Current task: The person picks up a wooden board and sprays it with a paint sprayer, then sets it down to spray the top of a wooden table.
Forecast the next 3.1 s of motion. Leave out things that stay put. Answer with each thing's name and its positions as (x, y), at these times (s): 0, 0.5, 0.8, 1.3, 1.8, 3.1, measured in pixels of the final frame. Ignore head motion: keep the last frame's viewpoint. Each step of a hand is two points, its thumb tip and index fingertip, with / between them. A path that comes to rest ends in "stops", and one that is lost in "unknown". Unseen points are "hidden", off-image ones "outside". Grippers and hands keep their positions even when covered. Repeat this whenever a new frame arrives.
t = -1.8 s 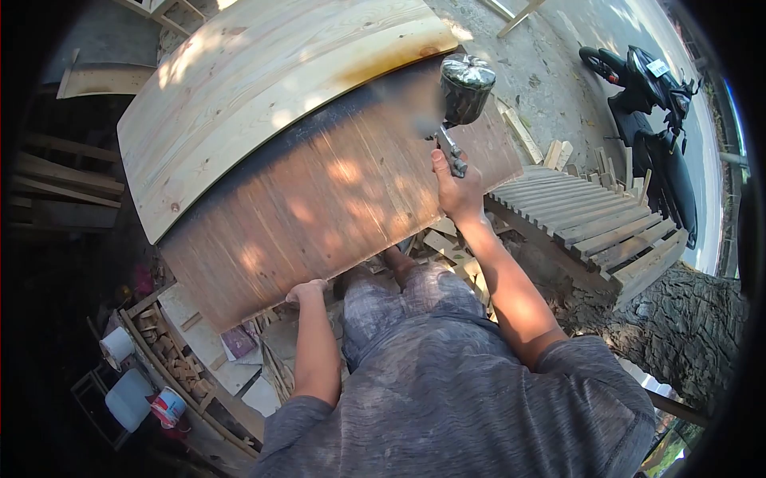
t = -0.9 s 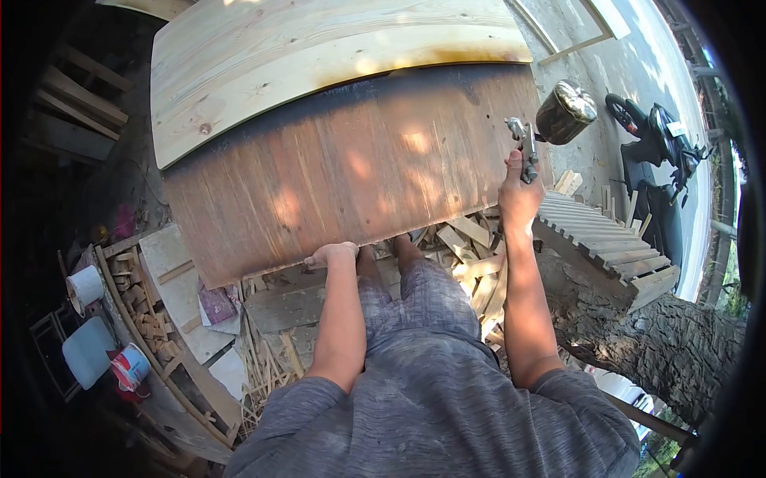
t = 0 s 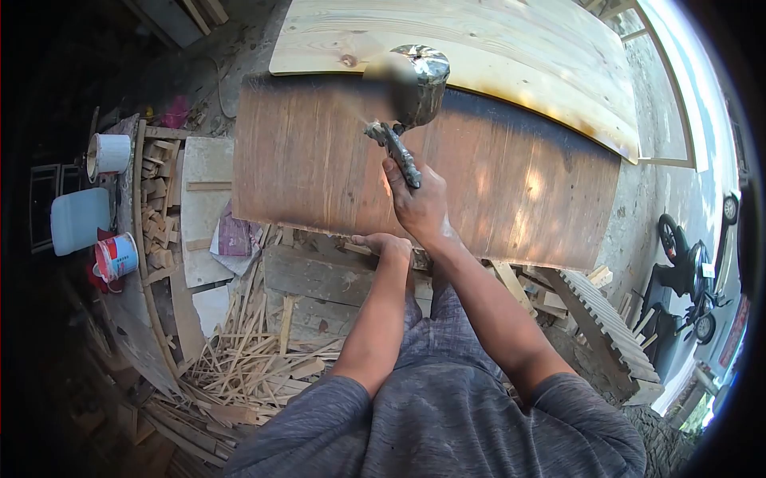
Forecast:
brown plywood board with black edge: (433, 165) (422, 164) (439, 166) (476, 174) (516, 187) (559, 200)
metal paint spray gun with cup: (395, 129) (315, 112) (426, 126) (590, 199) (626, 228) (667, 253)
left hand: (353, 227)/(367, 206) (347, 229)/(362, 208) (350, 227)/(366, 207) (395, 233)/(410, 218) (446, 244)/(454, 236) (513, 261)/(511, 258)
right hand: (386, 161)/(395, 155) (309, 144)/(320, 141) (414, 160)/(422, 154) (577, 221)/(577, 214) (620, 249)/(615, 239) (662, 258)/(656, 258)

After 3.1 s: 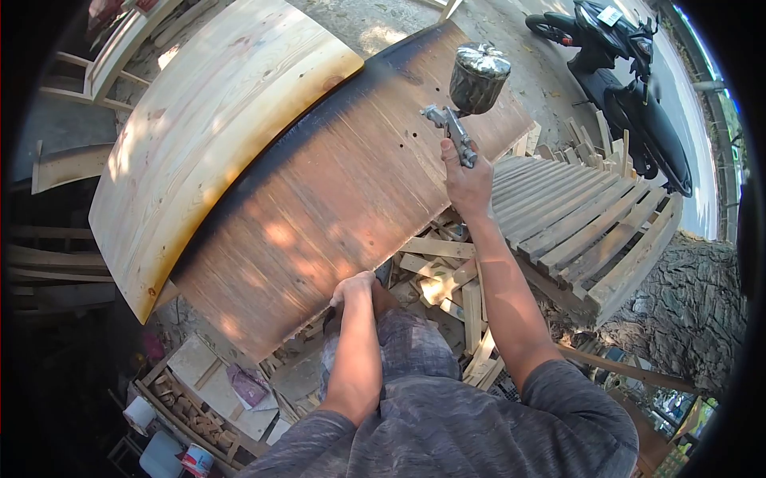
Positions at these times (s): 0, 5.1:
metal paint spray gun with cup: (456, 117) (94, 380)
right hand: (443, 142)/(452, 141) (91, 380)/(95, 375)

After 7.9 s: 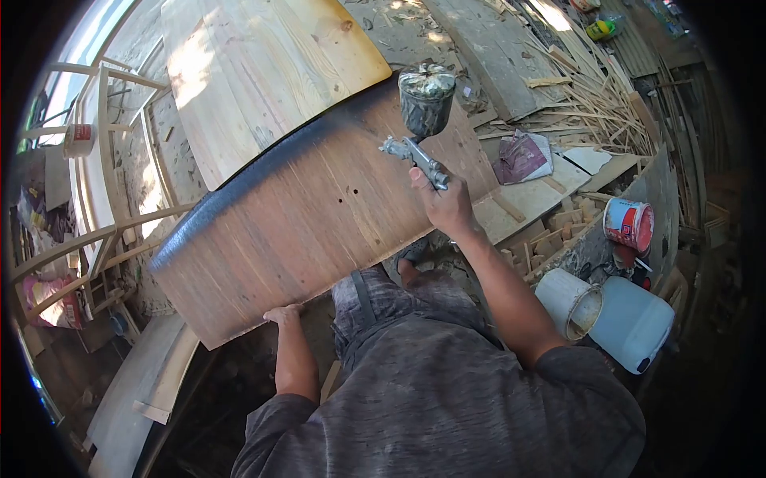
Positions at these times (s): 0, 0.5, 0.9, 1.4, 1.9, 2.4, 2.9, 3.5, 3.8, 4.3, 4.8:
metal paint spray gun with cup: (414, 143) (462, 136) (377, 163) (251, 216) (300, 196) (424, 160) (372, 183) (463, 144) (358, 181) (294, 213) (442, 302)
right hand: (415, 171)/(418, 168) (447, 159)/(451, 163) (369, 192)/(379, 193) (257, 243)/(266, 229) (302, 226)/(313, 211) (407, 190)/(416, 183) (376, 213)/(382, 201) (445, 169)/(447, 175) (358, 212)/(366, 208) (302, 247)/(308, 246) (447, 338)/(439, 320)

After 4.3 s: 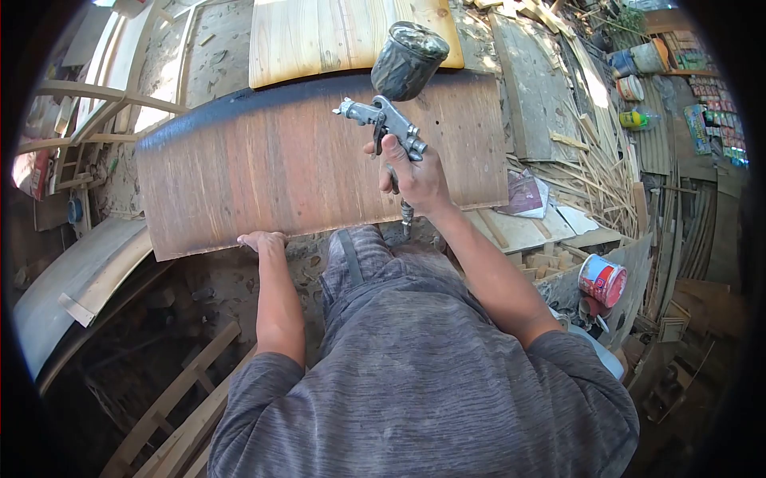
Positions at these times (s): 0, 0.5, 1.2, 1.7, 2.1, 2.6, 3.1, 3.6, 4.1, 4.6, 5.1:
brown plywood board with black edge: hidden hidden (249, 150) (234, 84) (253, 22) (219, 3) (202, 3) (203, 29) (187, 19) (192, 25) (189, 31)
metal paint spray gun with cup: (389, 110) (473, 255) (573, 315) (450, 399) (386, 385) (291, 324) (123, 234) (95, 203) (90, 251) (106, 266) (101, 248)
right hand: (388, 139)/(374, 151) (469, 291)/(460, 275) (558, 368)/(545, 326) (436, 405)/(435, 376) (364, 377)/(360, 359) (273, 311)/(281, 303) (118, 222)/(137, 220) (90, 195)/(105, 201) (85, 237)/(105, 245) (99, 252)/(121, 258) (94, 235)/(114, 243)

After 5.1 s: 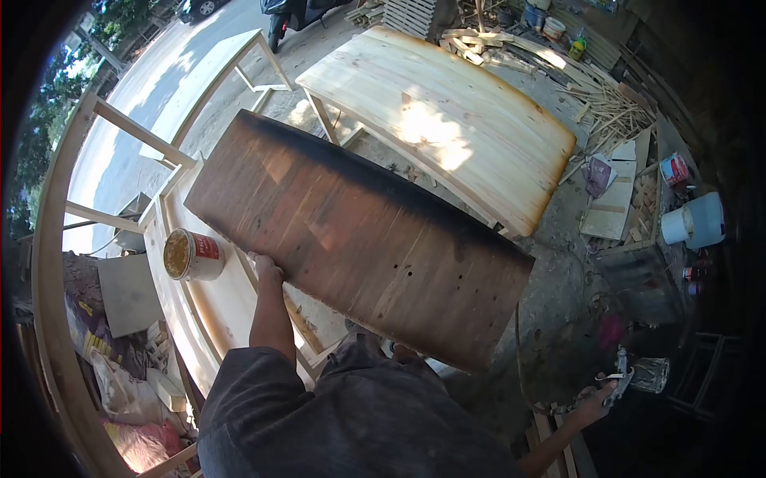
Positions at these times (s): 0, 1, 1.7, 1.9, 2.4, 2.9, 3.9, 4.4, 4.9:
brown plywood board with black edge: (351, 237) (339, 180) hidden hidden hidden hidden hidden (388, 207) (372, 198)
metal paint spray gun with cup: (626, 374) (539, 306) (475, 378) (472, 381) (493, 314) (472, 252) (493, 271) (502, 277) (431, 213)
left hand: (247, 250)/(263, 248) (268, 186)/(281, 193) unknown
right hand: (616, 379)/(610, 376) (517, 313)/(513, 319) (454, 372)/(452, 371) (448, 376)/(447, 374) (472, 309)/(466, 311) (452, 253)/(453, 260) (474, 269)/(474, 278) (482, 274)/(482, 283) (411, 214)/(416, 224)

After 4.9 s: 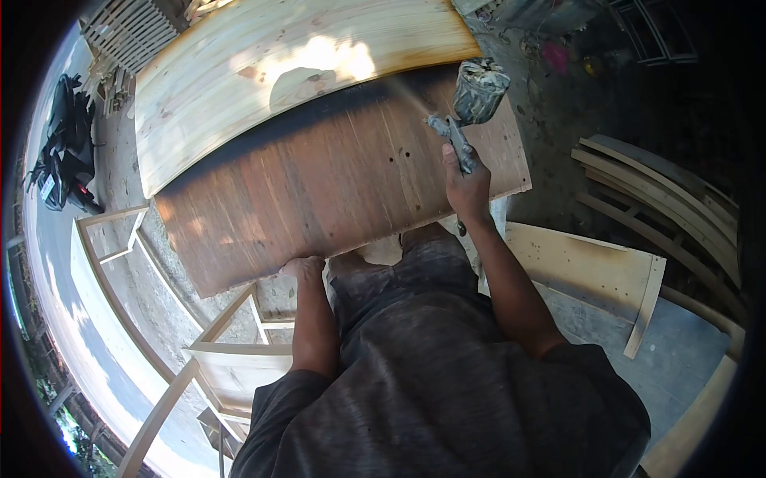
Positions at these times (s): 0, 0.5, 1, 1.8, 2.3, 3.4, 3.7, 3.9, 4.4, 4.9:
brown plywood board with black edge: (341, 173) (327, 184) hidden hidden hidden (284, 198) (267, 204) (262, 205) (237, 214) (233, 218)
metal paint spray gun with cup: (456, 127) (387, 159) (546, 202) (547, 369) (490, 175) (382, 160) (270, 186) (215, 211) (153, 238) (155, 240)
left hand: (277, 260)/(286, 233) (259, 272)/(268, 244) unknown
right hand: (448, 148)/(451, 149) (390, 187)/(396, 180) (529, 218)/(525, 223) (533, 390)/(521, 389) (472, 196)/(464, 204) (358, 186)/(374, 185) (264, 213)/(282, 212) (215, 235)/(228, 225) (158, 258)/(166, 246) (159, 259)/(168, 249)

